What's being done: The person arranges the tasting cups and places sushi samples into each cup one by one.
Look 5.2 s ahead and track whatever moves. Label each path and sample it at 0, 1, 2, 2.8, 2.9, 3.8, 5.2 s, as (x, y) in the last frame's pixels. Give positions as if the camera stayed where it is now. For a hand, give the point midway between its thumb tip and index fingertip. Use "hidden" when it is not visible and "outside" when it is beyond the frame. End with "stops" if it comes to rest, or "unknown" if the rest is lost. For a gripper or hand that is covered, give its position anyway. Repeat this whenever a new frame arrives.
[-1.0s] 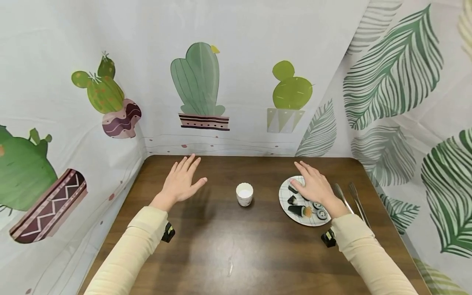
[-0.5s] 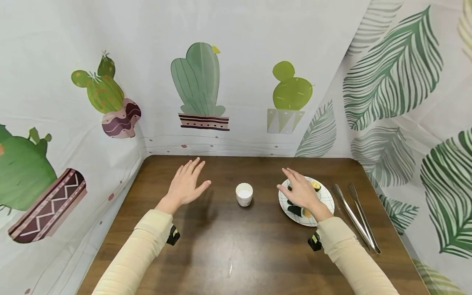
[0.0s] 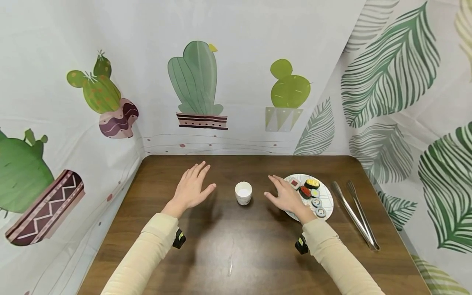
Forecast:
stack of white paper cups: (243, 193) (243, 193) (243, 193) (245, 194) (246, 194) (252, 200) (255, 204)
right hand: (269, 185) (254, 198) (248, 198) (248, 198) (248, 199) (254, 204) (257, 207)

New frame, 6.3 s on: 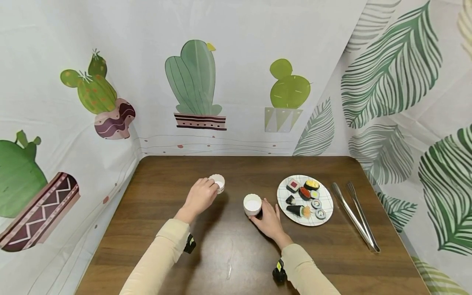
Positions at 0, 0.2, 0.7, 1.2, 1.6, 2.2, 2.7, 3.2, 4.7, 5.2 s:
white paper cup: (217, 184) (209, 184) (194, 184) (186, 185) (184, 187) stops
left hand: (217, 189) (210, 189) (196, 189) (189, 190) (187, 192) (188, 191) (196, 181) (213, 180) (255, 212) (254, 213)

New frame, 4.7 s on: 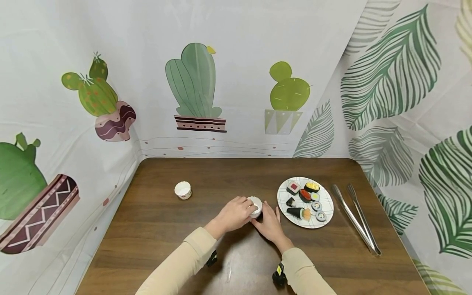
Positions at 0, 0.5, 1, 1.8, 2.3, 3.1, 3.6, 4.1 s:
white paper cup: (254, 205) (254, 205) (254, 204) (253, 196) (241, 189) (219, 188) (209, 190) (208, 190)
left hand: (255, 214) (254, 215) (253, 214) (251, 204) (241, 196) (220, 192) (210, 194) (209, 195)

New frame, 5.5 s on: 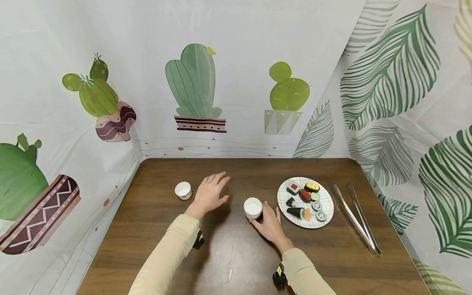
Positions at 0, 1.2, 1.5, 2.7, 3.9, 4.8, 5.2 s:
white paper cup: hidden hidden (255, 205) (255, 206) (246, 187) (234, 189) (233, 191)
left hand: (230, 187) (258, 211) (256, 214) (254, 215) (245, 193) (236, 194) (234, 196)

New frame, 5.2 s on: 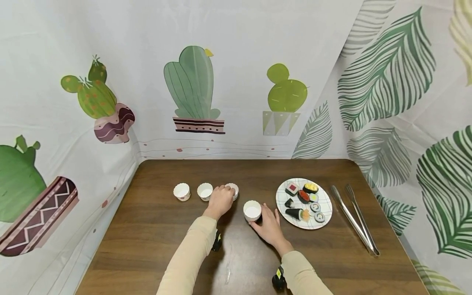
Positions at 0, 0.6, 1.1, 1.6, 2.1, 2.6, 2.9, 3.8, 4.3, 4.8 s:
white paper cup: hidden hidden hidden hidden hidden (254, 209) (254, 209) (257, 204) (253, 191) (252, 189)
left hand: (233, 197) (233, 197) (241, 193) (252, 201) (259, 213) (255, 218) (255, 218) (257, 212) (253, 197) (253, 194)

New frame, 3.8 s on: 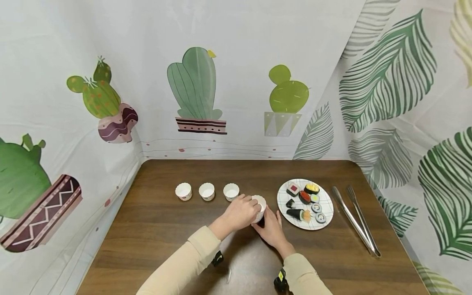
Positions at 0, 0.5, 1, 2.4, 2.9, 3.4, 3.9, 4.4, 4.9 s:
white paper cup: (258, 204) (255, 191) stops
white paper cup: hidden hidden hidden hidden hidden (261, 217) (260, 216) (254, 210) (223, 208)
left hand: (258, 212) (254, 197) (254, 194) (256, 197) (260, 221) (261, 227) (260, 226) (255, 220) (222, 216)
right hand: (259, 215) (260, 218) (262, 220) stops

